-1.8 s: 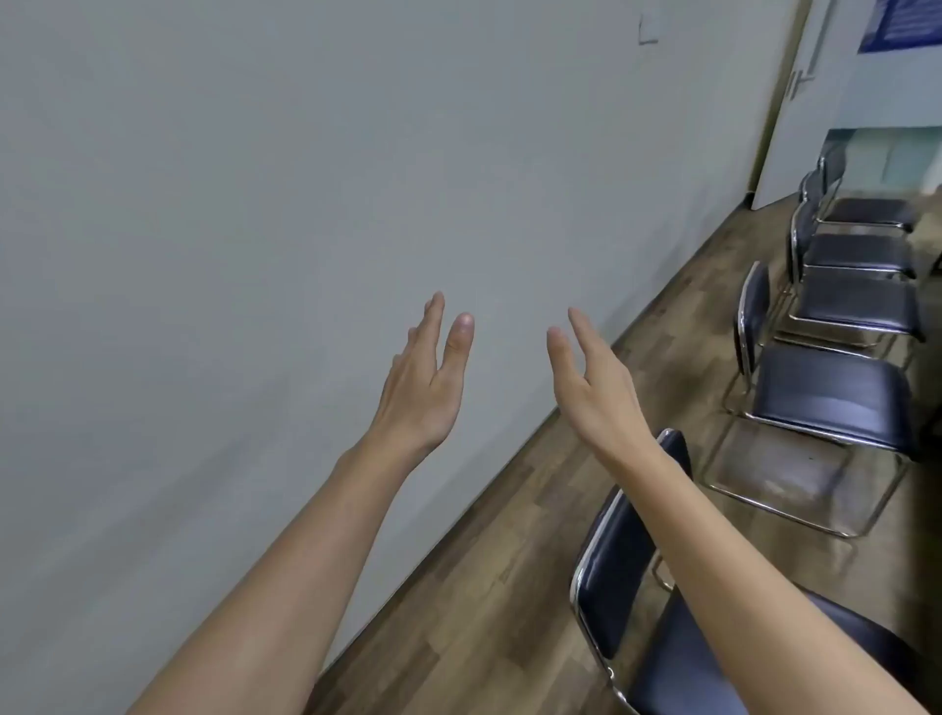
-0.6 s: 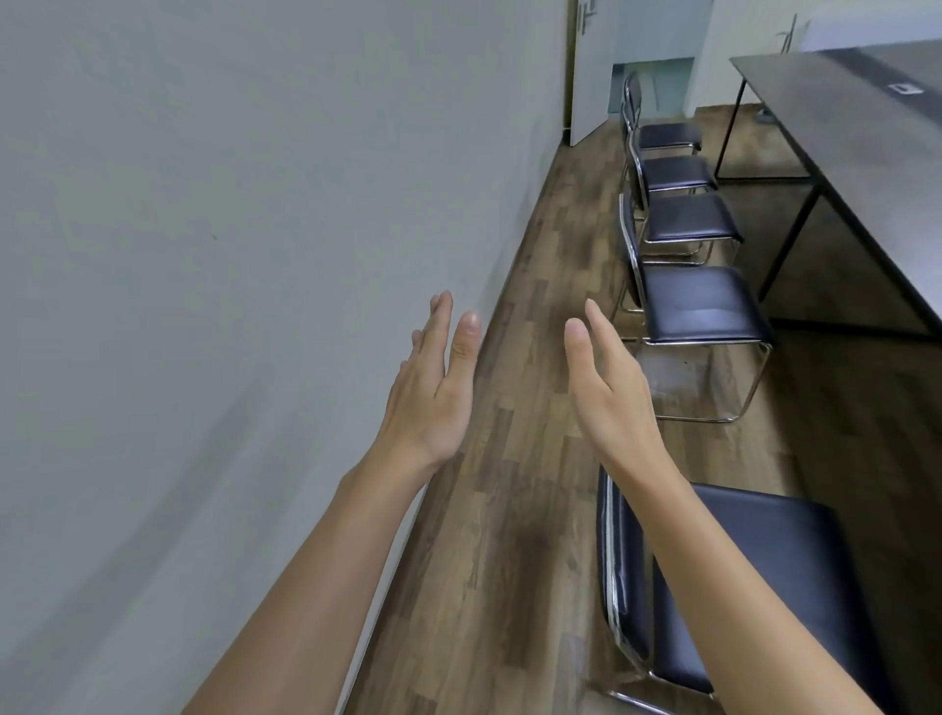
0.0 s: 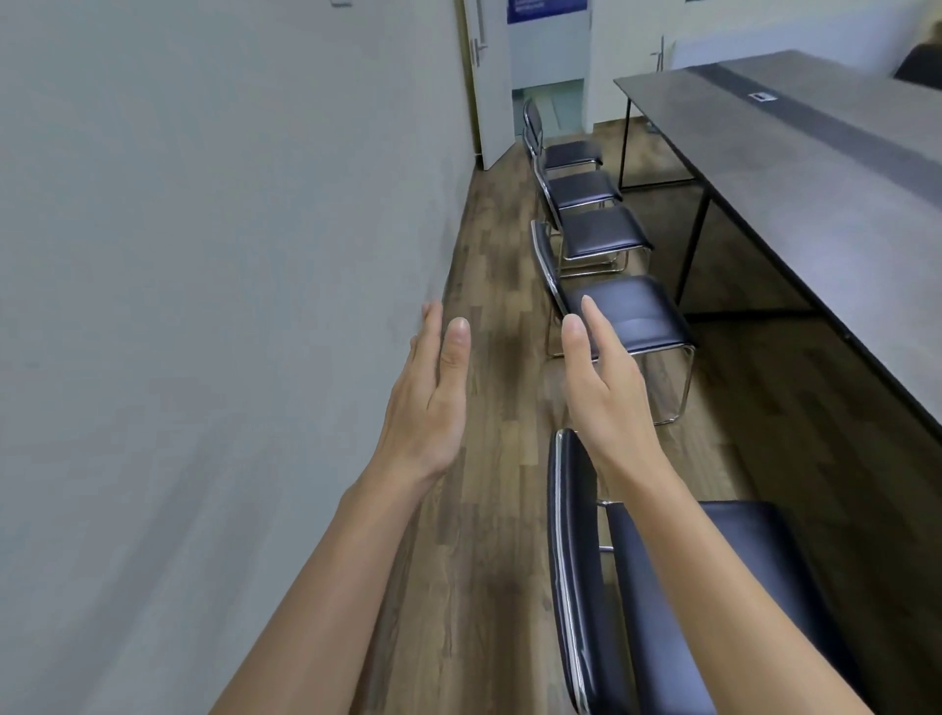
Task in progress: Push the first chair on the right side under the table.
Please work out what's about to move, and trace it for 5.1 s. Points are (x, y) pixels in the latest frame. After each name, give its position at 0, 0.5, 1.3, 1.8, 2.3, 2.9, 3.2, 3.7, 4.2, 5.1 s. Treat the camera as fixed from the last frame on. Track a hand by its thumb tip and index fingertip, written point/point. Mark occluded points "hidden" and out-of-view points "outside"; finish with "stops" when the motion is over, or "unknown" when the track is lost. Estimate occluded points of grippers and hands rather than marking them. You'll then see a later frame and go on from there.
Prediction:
black chair with chrome frame: (655, 597) (655, 597) (655, 597) (655, 597) (655, 597) (655, 597) (655, 597) (655, 597) (679, 594) (685, 596)
left hand: (459, 318)/(436, 289) (505, 269)/(501, 242) (581, 322)/(596, 304) (693, 336)/(707, 304) (673, 314)/(702, 296) (681, 411)/(714, 394) (660, 447)/(670, 433) (603, 470)/(598, 452) (588, 470)/(568, 422) (597, 470)/(592, 477)
right hand: (575, 316)/(588, 289) (621, 288)/(644, 271) (714, 399)/(758, 391) (854, 453)/(924, 456) (759, 428)/(831, 456) (735, 530)/(778, 571) (723, 559)/(710, 590) (644, 618)/(655, 660) (607, 644)/outside (612, 601)/(612, 627)

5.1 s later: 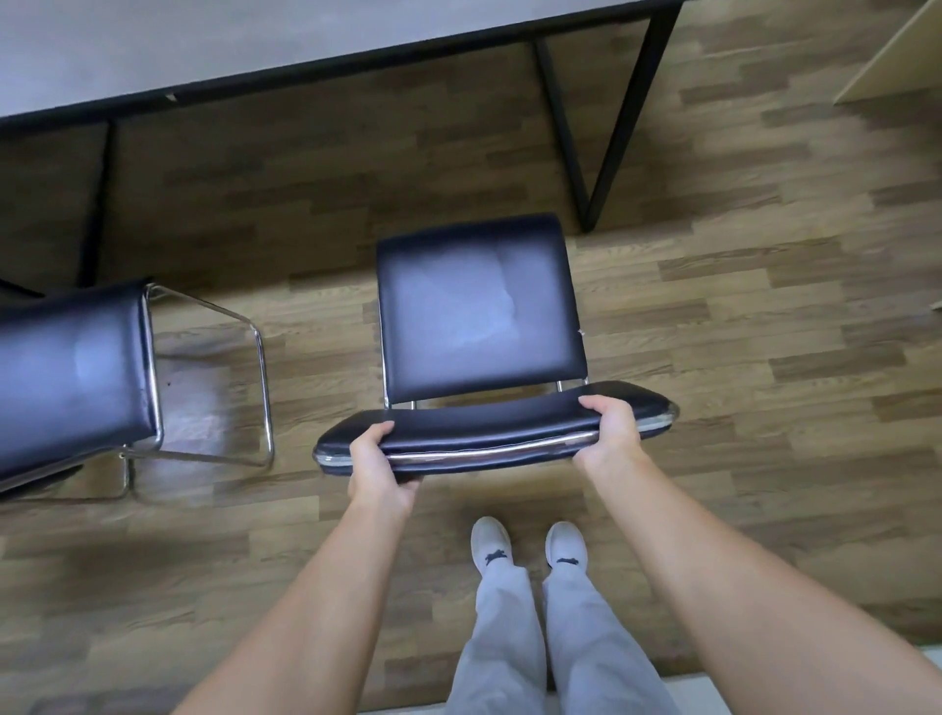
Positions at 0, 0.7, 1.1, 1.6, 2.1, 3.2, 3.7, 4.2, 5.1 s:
black chair with chrome frame: (483, 339) (478, 324) (478, 290) (472, 205) (465, 163) (479, 107) (486, 84) (486, 85) (469, 96)
left hand: (402, 421)/(399, 429) (404, 405)/(397, 422) (401, 354)/(395, 370) (397, 248)/(393, 270) (391, 186)/(388, 211) (389, 60)/(400, 109) (381, 12)/(403, 75) (377, 9)/(393, 79) outside
right hand: (568, 402)/(578, 404) (567, 382)/(573, 379) (559, 330)/(564, 332) (549, 218)/(558, 236) (535, 153)/(546, 177) (536, 2)/(542, 58) outside/(560, 44) outside/(562, 62) outside

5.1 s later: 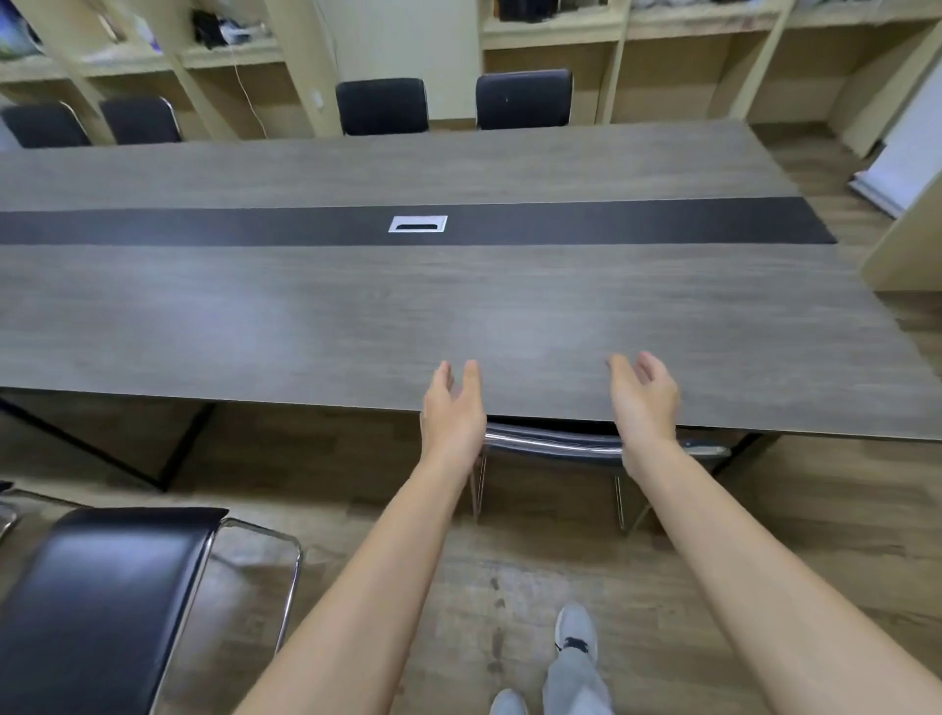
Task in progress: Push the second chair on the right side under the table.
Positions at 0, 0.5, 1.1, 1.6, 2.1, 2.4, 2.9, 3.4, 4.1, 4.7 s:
left hand: (469, 358)/(442, 357) (447, 372)/(407, 319) (361, 642)/(298, 514) outside outside unknown
right hand: (614, 355)/(643, 350) (595, 351)/(631, 287) (522, 594)/(548, 463) outside/(269, 645) outside outside outside outside outside outside

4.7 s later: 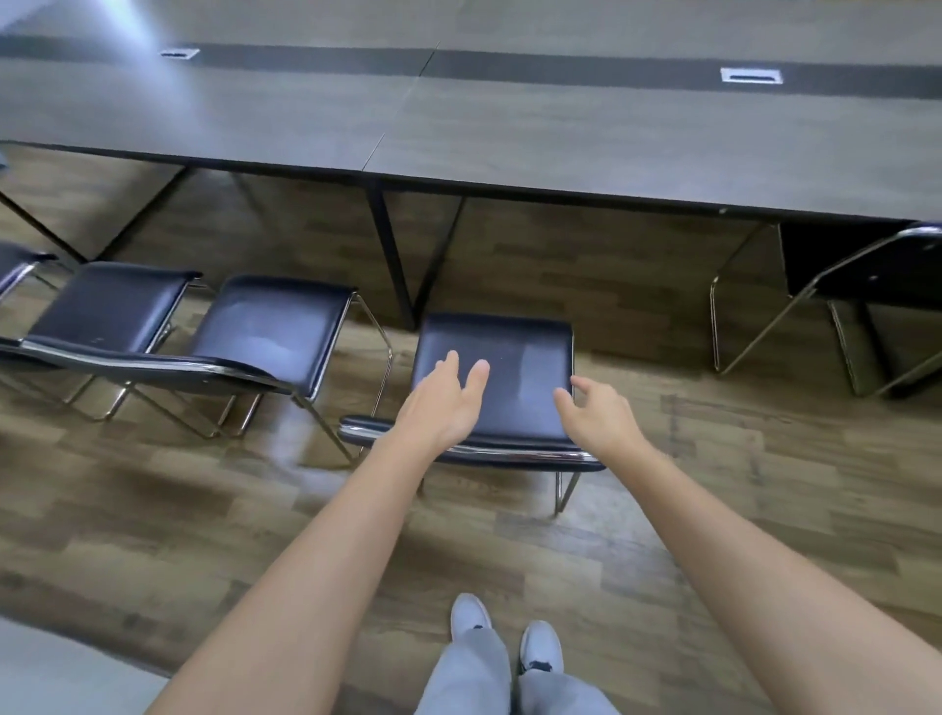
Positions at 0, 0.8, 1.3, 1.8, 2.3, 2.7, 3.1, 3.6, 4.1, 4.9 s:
black chair with chrome frame: (493, 398) (492, 397) (489, 396) (488, 397) (485, 392) (475, 376) (477, 358) (486, 315) (494, 277) (496, 245)
left hand: (483, 362)/(451, 349) (421, 410)/(404, 419) (392, 412)/(349, 443) (405, 409)/(394, 431) (400, 410)/(390, 428) (378, 379)/(371, 392) (387, 361)/(382, 375) (407, 316)/(402, 329) (424, 268)/(417, 284) (437, 211)/(432, 229)
right hand: (561, 391)/(574, 379) (549, 430)/(564, 444) (550, 437)/(620, 454) (533, 421)/(551, 452) (531, 424)/(546, 450) (506, 408)/(510, 427) (512, 390)/(516, 402) (524, 333)/(528, 344) (534, 277)/(537, 294) (546, 207)/(542, 232)

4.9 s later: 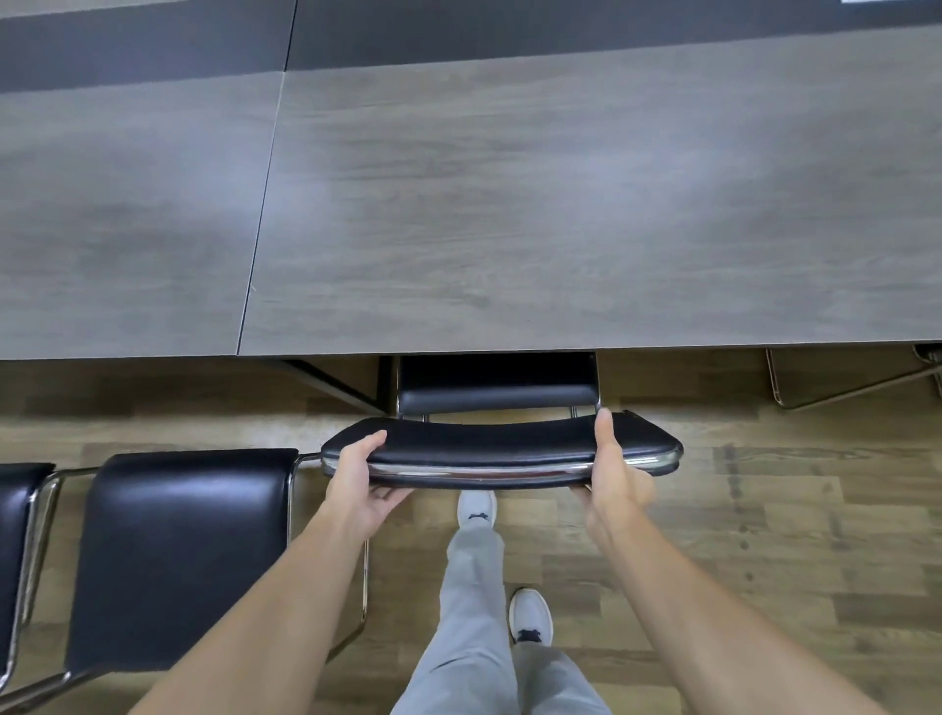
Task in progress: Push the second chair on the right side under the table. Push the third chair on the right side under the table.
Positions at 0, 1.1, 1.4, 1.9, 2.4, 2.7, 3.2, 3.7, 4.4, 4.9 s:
black chair with chrome frame: (500, 420) (480, 387) (481, 381) (467, 360) stops
left hand: (393, 436)/(391, 449) (349, 326)/(371, 361) (365, 333)/(367, 375) (352, 402)/(353, 413) (300, 564)/(282, 521) outside/(112, 601) outside outside outside outside
right hand: (599, 412)/(597, 457) (572, 327)/(563, 377) (579, 336)/(574, 377) (572, 399)/(563, 420) (574, 516)/(544, 510) (462, 650)/(458, 543) outside outside outside outside

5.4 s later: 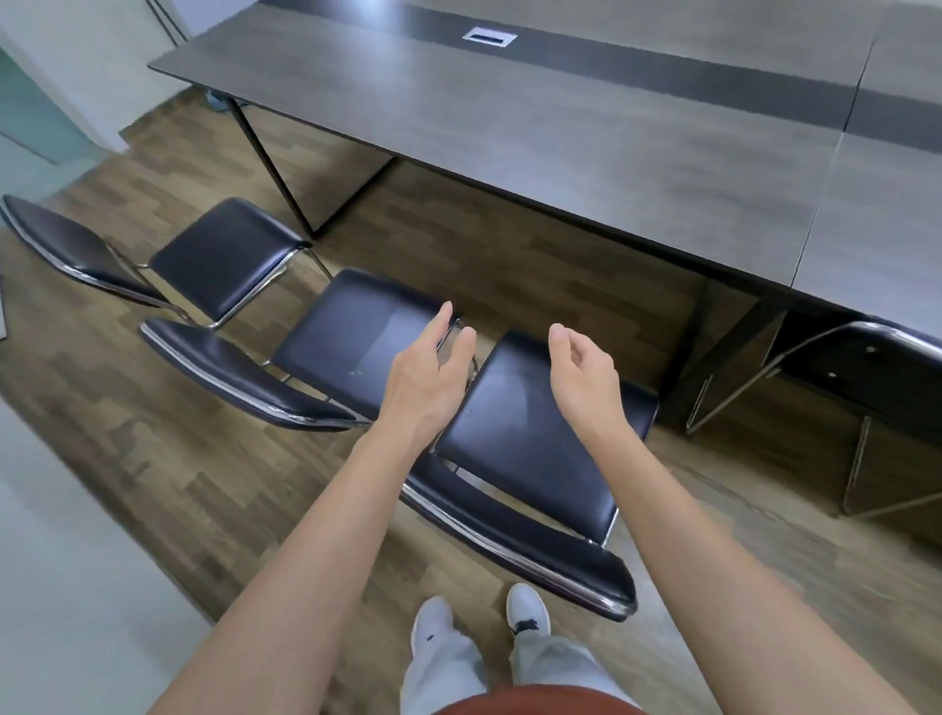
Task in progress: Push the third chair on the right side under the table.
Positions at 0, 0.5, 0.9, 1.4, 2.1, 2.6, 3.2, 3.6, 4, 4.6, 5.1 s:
black chair with chrome frame: (527, 457) (527, 457) (527, 457) (537, 449) (537, 455) (536, 456) (548, 427) (571, 389) (581, 373) (590, 363) (592, 356)
left hand: (467, 329)/(447, 301) (456, 423)/(454, 403) (431, 464)/(433, 457) (425, 476)/(364, 461) (436, 474)/(423, 482) (434, 472)/(422, 477) (458, 423)/(445, 434) (495, 360)/(481, 374) (512, 330)/(495, 344) (532, 323)/(524, 336) (544, 292)/(533, 314)
right hand: (556, 329)/(552, 336) (564, 405)/(554, 436) (534, 509)/(543, 518) (579, 554)/(633, 586) (561, 552)/(565, 575) (568, 550)/(566, 581) (584, 497)/(580, 523) (613, 424)/(610, 449) (626, 396)/(619, 421) (657, 368)/(650, 394) (667, 342)/(663, 368)

